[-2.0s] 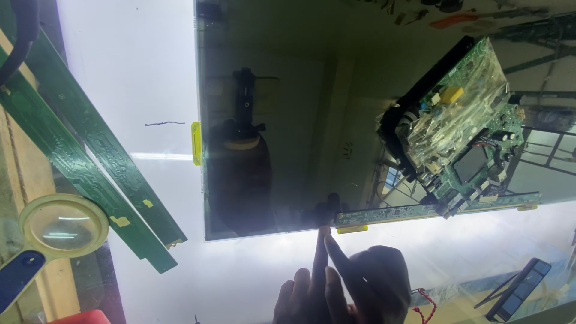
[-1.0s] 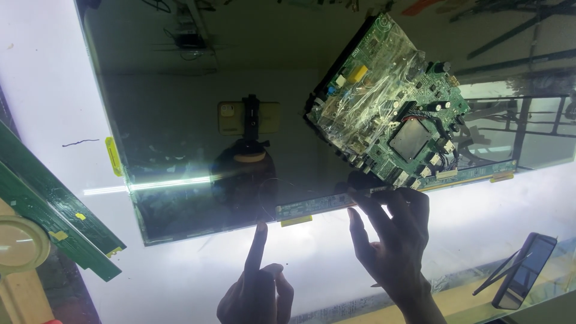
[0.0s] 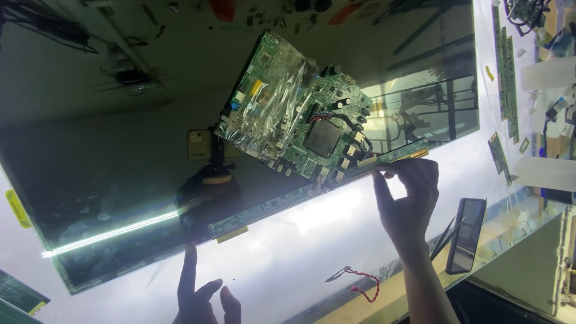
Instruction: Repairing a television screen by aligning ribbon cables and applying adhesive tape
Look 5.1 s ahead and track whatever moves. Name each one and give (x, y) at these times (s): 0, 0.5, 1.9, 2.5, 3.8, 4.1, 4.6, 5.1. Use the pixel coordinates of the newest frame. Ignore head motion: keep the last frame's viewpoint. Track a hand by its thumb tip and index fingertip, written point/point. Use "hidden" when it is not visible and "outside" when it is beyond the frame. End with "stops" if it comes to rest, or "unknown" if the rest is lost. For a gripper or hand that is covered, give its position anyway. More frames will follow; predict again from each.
long narrow panel driver board: (320, 189) (320, 189) (320, 189) (320, 189) (347, 177) (339, 181) (337, 187) (338, 193)
left hand: (232, 287)/(215, 275) (218, 317)/(224, 298) (378, 165)/(388, 160) (386, 165)/(400, 163) (351, 185)/(380, 147) (219, 305)/(213, 288) (197, 266)/(188, 263) (208, 264)/(199, 266)
right hand: (375, 168)/(375, 172) (401, 177)/(416, 161) (410, 180)/(412, 169) (407, 180)/(410, 167) (397, 179)/(395, 166) (386, 184)/(383, 171) (371, 186)/(382, 177) (378, 183)/(386, 188)

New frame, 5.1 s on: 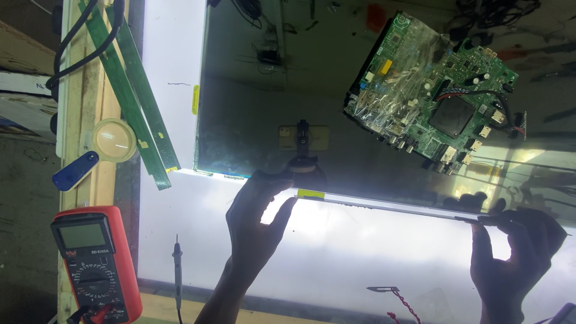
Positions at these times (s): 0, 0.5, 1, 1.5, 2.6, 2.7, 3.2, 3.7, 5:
long narrow panel driver board: (423, 211) (416, 222) (416, 224) (413, 220) stops
scalpel blade with red cord: (390, 289) (390, 289) (390, 289) (390, 289) (390, 289) (390, 289) outside outside outside
left hand: (291, 194)/(288, 188) (282, 198)/(280, 187) (281, 195)/(279, 186) (257, 185)/(260, 181) (285, 197)/(285, 206) (285, 214)/(286, 231) (380, 295)/(380, 295) (398, 318)/(432, 320) (393, 300)/(418, 300)
right hand: (479, 216)/(487, 225) (474, 228)/(479, 236) (466, 232)/(475, 237) (358, 217)/(358, 221) outside outside/(455, 322) outside outside outside

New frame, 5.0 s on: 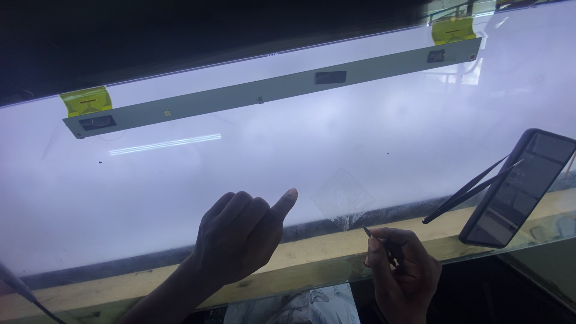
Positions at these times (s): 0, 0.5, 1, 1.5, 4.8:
scalpel blade with red cord: (370, 235) (375, 227) (377, 228) (367, 230) (352, 213)
left hand: (271, 210)/(299, 198) (273, 200)/(310, 191) (271, 196)/(311, 189) (298, 198)/(321, 185) (307, 214)/(314, 216)
right hand: (375, 240)/(372, 235) (382, 229)/(379, 227) (385, 228)/(381, 225) (389, 227)/(385, 230) (363, 199)/(363, 194)

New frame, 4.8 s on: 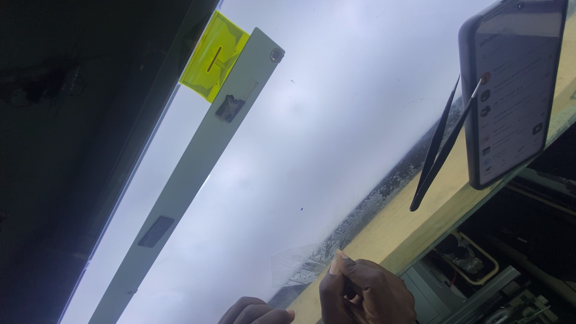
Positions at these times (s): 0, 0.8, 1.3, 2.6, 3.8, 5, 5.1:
scalpel blade with red cord: (338, 255) (336, 262) (336, 264) (333, 281) (346, 280) stops
left hand: (288, 314)/(295, 312) (287, 314)/(293, 310) (289, 311)/(292, 310) (285, 312)/(289, 312) (281, 315)/(288, 311) (276, 312)/(289, 314) (274, 311)/(290, 315)
right hand: (320, 287)/(313, 288) (340, 261)/(334, 260) (339, 268)/(334, 264) (339, 286)/(336, 281) (356, 280)/(349, 279) stops

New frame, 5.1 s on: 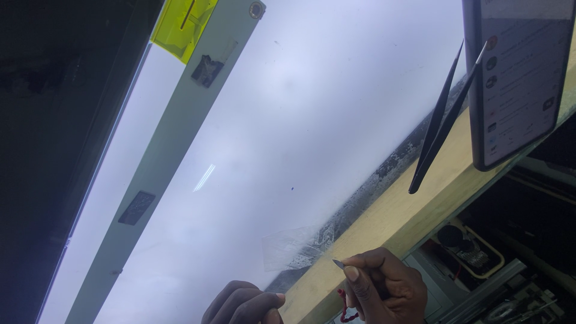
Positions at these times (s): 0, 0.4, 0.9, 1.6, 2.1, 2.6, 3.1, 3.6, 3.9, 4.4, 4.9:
scalpel blade with red cord: (341, 265) (338, 264) (342, 264) (351, 268) (373, 209) (359, 169) (362, 180) stops
strip of clear adhesive tape: hidden hidden (331, 254) hidden hidden hidden (355, 317) outside outside outside outside
left hand: (265, 295)/(281, 299) (292, 293)/(298, 292) (340, 268)/(337, 276) (315, 262)/(327, 274) (314, 273)/(328, 282) (305, 305)/(333, 307) outside outside outside outside outside
right hand: (348, 265)/(343, 266) (348, 266)/(342, 266) (358, 272)/(350, 271) (372, 281)/(362, 277) (381, 258)/(391, 215) (385, 237)/(372, 207) (370, 303)/outside outside outside outside outside

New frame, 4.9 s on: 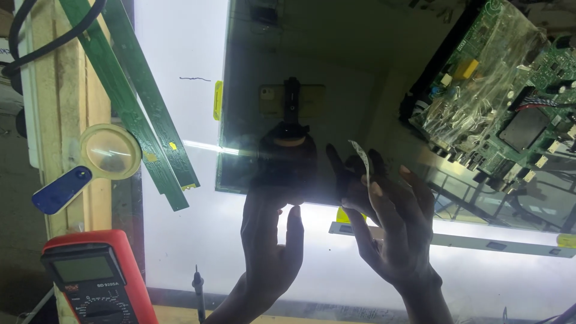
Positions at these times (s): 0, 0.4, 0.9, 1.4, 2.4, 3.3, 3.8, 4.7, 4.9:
strip of clear adhesive tape: (364, 160) (414, 163) (445, 169) (447, 172) (343, 213) (414, 270) (416, 308) (424, 319) outside
left hand: (293, 207)/(298, 204) (334, 244)/(339, 215) (348, 252)/(362, 215) (348, 249)/(361, 214) (353, 257)/(347, 240) (345, 257)/(366, 218) (368, 283)/(398, 268) (377, 299)/(406, 297) (380, 304)/(407, 297)
right hand: (348, 201)/(370, 189) (371, 208)/(418, 187) (379, 209)/(439, 191) (384, 209)/(443, 190) (352, 217)/(356, 212) (440, 289)/(438, 285) outside/(415, 319) outside outside

